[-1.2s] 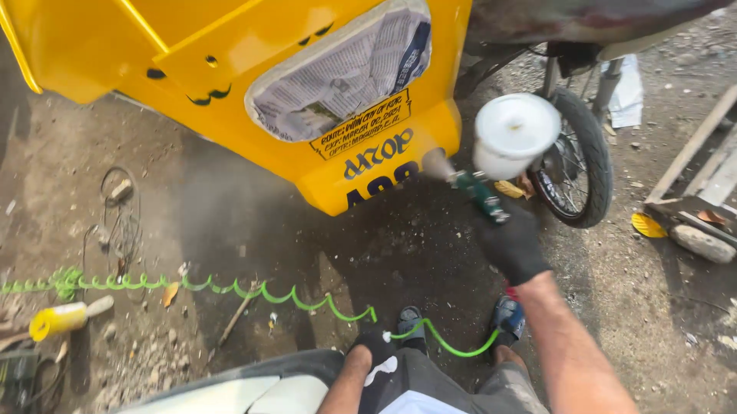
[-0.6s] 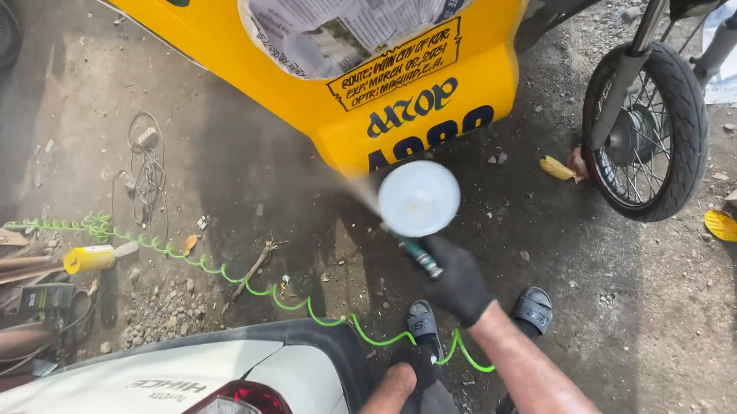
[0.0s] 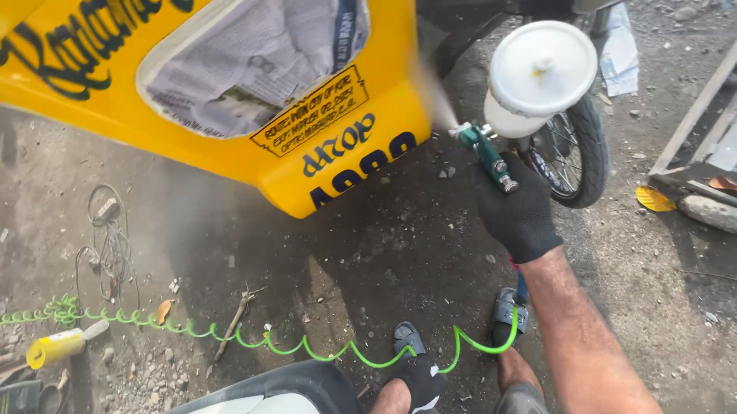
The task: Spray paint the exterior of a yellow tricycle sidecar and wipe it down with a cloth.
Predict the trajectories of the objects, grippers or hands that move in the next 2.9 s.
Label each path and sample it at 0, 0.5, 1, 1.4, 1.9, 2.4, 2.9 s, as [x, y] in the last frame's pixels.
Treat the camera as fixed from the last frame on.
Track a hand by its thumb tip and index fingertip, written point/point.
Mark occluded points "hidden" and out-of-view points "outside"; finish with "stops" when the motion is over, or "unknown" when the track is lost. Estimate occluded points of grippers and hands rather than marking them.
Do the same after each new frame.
green spray gun with white paint cup: [504, 127] [533, 113] [544, 104] [423, 159] [512, 50] [530, 30] [167, 193]
green coiled air hose: [271, 343] [306, 317] [300, 310] [281, 325] [297, 321] [282, 312] [202, 327]
white cloth: [427, 404] [457, 395] [446, 394] [454, 388] [504, 370] [460, 378] [398, 389]
left hand: [441, 381]/[431, 375] [466, 374]/[452, 364] [463, 366]/[449, 356] [462, 367]/[448, 351] [505, 351]/[493, 342] [478, 339]/[467, 332] [414, 353]/[408, 347]
right hand: [472, 176]/[480, 166] [508, 144]/[510, 146] [517, 156]/[518, 135] [433, 205]/[432, 187] [511, 114]/[514, 95] [490, 91]/[507, 64] [186, 266]/[178, 236]

